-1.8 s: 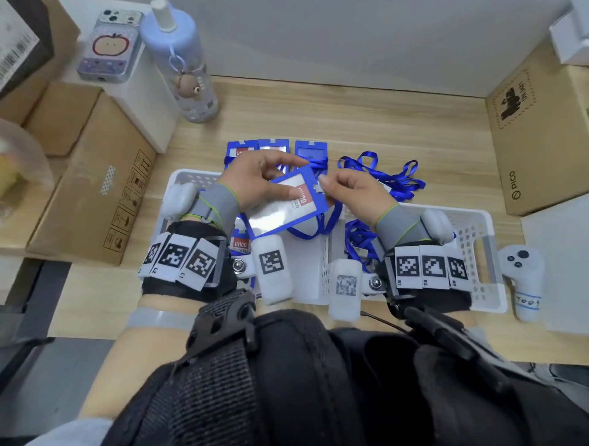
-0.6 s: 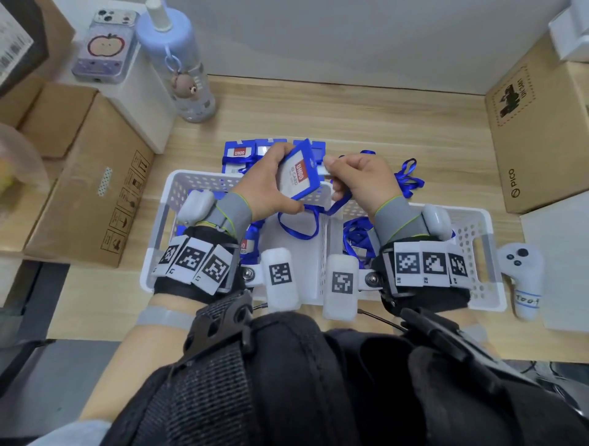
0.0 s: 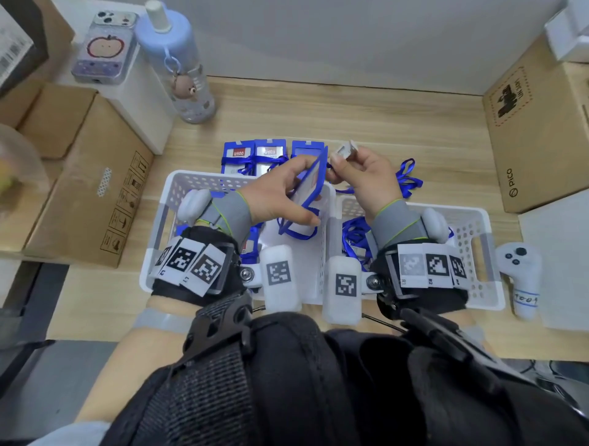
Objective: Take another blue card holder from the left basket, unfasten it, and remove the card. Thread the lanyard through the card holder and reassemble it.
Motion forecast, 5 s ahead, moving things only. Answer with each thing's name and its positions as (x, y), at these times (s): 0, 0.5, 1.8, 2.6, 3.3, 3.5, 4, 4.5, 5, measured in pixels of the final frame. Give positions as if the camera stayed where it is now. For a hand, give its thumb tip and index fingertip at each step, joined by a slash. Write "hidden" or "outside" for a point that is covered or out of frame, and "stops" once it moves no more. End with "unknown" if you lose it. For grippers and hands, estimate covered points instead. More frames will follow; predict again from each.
blue card holder: (308, 189) (301, 206) (293, 165) (292, 172) (295, 179) (293, 180) (294, 184) (311, 176) (313, 177)
blue lanyard with white clip: (318, 202) (336, 170) (380, 132) (371, 164) stops
blue lanyard with white clip: (355, 236) (355, 236) (355, 236) (355, 236) (363, 245) (362, 245) (367, 242) (371, 220) (367, 223)
left hand: (320, 222)/(334, 174) (307, 235)/(325, 203) (311, 170)/(319, 145) (314, 174)/(317, 157) (317, 183)/(320, 160) (316, 183)/(320, 161) (316, 189)/(319, 165) (320, 206)/(316, 147) (318, 211)/(316, 150)
right hand: (331, 157)/(330, 161) (381, 123)/(371, 136) (377, 148)/(381, 153) (367, 200)/(366, 192) (357, 256)/(358, 247) (360, 259)/(364, 252) (381, 238)/(380, 238) (349, 161)/(340, 168) (339, 171)/(333, 177)

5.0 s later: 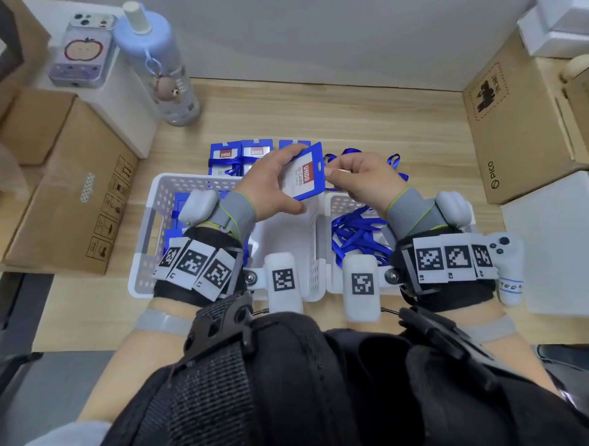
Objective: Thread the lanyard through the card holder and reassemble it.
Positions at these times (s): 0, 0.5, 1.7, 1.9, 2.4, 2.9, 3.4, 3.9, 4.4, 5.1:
blue card holder: (300, 175) (300, 183) (301, 207) (308, 213) (294, 166) (304, 217) (287, 169) (297, 180) (293, 172) (287, 172)
blue lanyard with white clip: (354, 218) (350, 220) (315, 205) (314, 201) (294, 161) (308, 204) (288, 170) (304, 171) (289, 158) (285, 158)
left hand: (307, 208)/(302, 148) (299, 212)/(303, 153) (312, 206)/(308, 188) (319, 225)/(321, 198) (297, 157)/(284, 166) (316, 219)/(309, 200) (283, 164)/(272, 167) (308, 170)/(283, 174) (288, 156)/(285, 168) (270, 158)/(272, 171)
right hand: (325, 168)/(320, 174) (319, 152)/(331, 180) (297, 199)/(304, 194) (314, 168)/(316, 170) (301, 194)/(300, 209) (307, 163)/(310, 163) (309, 181)/(311, 188) (316, 163)/(316, 156) (299, 166)/(302, 145) (274, 169)/(299, 163)

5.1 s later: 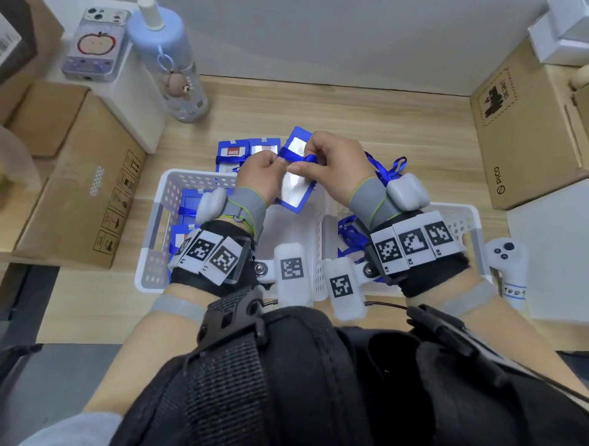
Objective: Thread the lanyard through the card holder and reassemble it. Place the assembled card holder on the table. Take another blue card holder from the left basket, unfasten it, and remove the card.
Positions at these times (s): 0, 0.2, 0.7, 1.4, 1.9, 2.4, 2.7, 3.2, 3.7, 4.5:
blue card holder: (297, 171) (281, 165) (275, 150) (286, 152) stops
blue lanyard with white clip: (296, 157) (285, 157) (280, 141) (291, 151) (285, 163) stops
blue card holder: hidden hidden hidden hidden hidden (244, 206) (244, 206) (245, 213) (278, 221) (290, 196)
blue lanyard with white clip: hidden hidden hidden hidden hidden (244, 217) (250, 218) (260, 220) (271, 223) (290, 186)
left hand: (279, 157)/(281, 170) (264, 157)/(268, 168) (265, 155)/(270, 157) (269, 154)/(281, 145) (270, 139)/(267, 131) (258, 175)/(263, 165) (254, 228)/(262, 219) (256, 227)/(263, 222) (281, 189)/(285, 179) (305, 198)/(293, 178)
right hand: (285, 168)/(310, 163) (287, 165)/(319, 159) (279, 150)/(310, 146) (308, 155)/(317, 145) (308, 158)/(311, 145) (290, 168)/(292, 160) (285, 189)/(286, 183) (290, 201)/(292, 195) (277, 198)/(290, 193) (309, 183)/(315, 180)

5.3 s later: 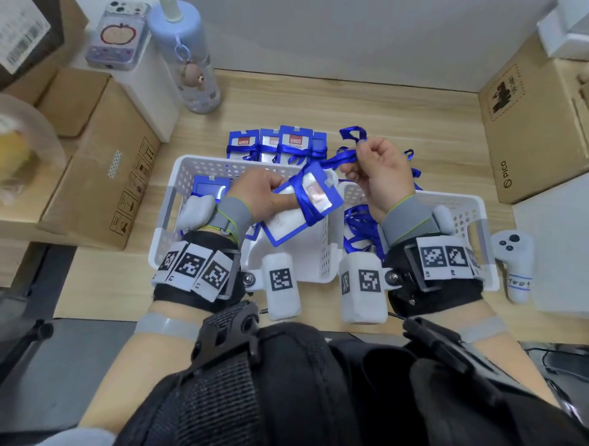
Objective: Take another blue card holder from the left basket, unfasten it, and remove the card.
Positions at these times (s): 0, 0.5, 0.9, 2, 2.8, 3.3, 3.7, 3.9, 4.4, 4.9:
blue card holder: (300, 204) (273, 212) (279, 209) (297, 190) (319, 196) (324, 206) (318, 201) (331, 172) (306, 148) (297, 144)
blue lanyard with white clip: (322, 170) (317, 186) (315, 210) (313, 228) (308, 241) (330, 194) (353, 171) (351, 185) (344, 186) (375, 129)
left hand: (301, 194)/(285, 202) (289, 198)/(291, 170) (292, 202)/(299, 159) (314, 213)/(302, 146) (336, 228)/(345, 174) (336, 237)/(352, 194) (331, 223)/(354, 184) (345, 195)/(368, 148) (325, 157)/(337, 115) (314, 139)/(313, 120)
right hand: (356, 144)/(360, 149) (332, 179)/(341, 180) (335, 194)/(329, 184) (334, 156)/(330, 156) (333, 169)/(335, 157) (353, 144)/(350, 148) (400, 124)/(389, 135) (355, 148)/(347, 156) (342, 178)/(335, 189) (378, 148)/(380, 153)

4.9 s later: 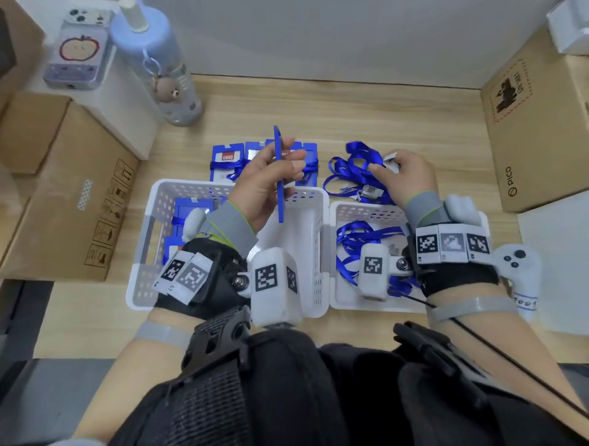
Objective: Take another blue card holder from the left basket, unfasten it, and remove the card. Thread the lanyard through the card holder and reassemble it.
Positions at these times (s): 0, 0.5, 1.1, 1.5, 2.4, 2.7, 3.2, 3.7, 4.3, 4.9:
blue card holder: (279, 174) (277, 174) (288, 196) (283, 206) (313, 213) (312, 212) (301, 208) (307, 197) stops
blue lanyard with white clip: (364, 160) (366, 163) (371, 178) stops
left hand: (298, 166)/(298, 143) (299, 163)/(294, 147) (311, 181)/(304, 166) (308, 193)/(301, 176) (337, 192)/(339, 199) (333, 187)/(338, 196) (333, 209)/(322, 185) (314, 228)/(316, 163) (313, 230)/(322, 166) (307, 227)/(316, 164)
right hand: (371, 164)/(374, 169) (378, 189)/(383, 168) (379, 246)/(380, 246) (394, 244)/(388, 243) (345, 200)/(345, 196) (326, 207)/(334, 198) (335, 203)/(326, 199) (328, 195)/(332, 205) (325, 197)/(326, 208) (330, 193)/(331, 208)

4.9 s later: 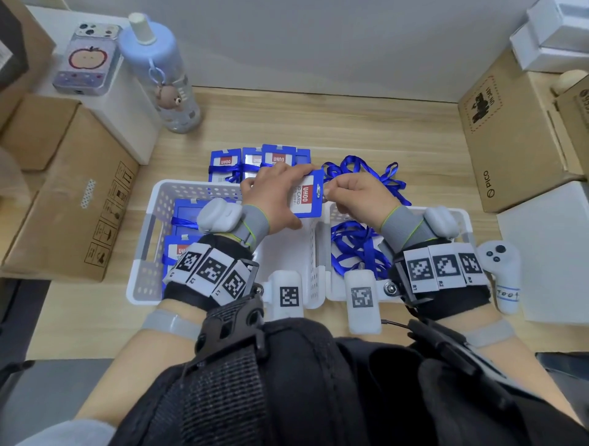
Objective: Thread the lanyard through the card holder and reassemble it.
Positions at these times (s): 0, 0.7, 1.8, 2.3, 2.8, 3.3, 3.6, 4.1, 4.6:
blue card holder: (302, 194) (304, 191) (316, 190) (304, 200) (306, 172) (291, 181) (296, 181) (298, 182) (301, 182)
blue lanyard with white clip: (350, 232) (354, 230) (320, 190) (317, 198) (300, 173) (297, 178) (305, 174) (300, 168) (309, 166)
left hand: (303, 223)/(311, 164) (318, 220)/(304, 174) (330, 206)/(327, 180) (307, 199)/(300, 188) (316, 180)/(302, 170) (306, 186)/(287, 176) (317, 180)/(285, 180) (294, 173)/(285, 177) (299, 165)/(299, 173)
right hand: (324, 189)/(326, 201) (325, 174)/(327, 189) (340, 182)/(341, 200) (300, 205)/(316, 205) (331, 181)/(334, 199) (307, 179)/(310, 175) (315, 172)/(321, 161) (299, 182)/(306, 152) (307, 181)/(315, 166)

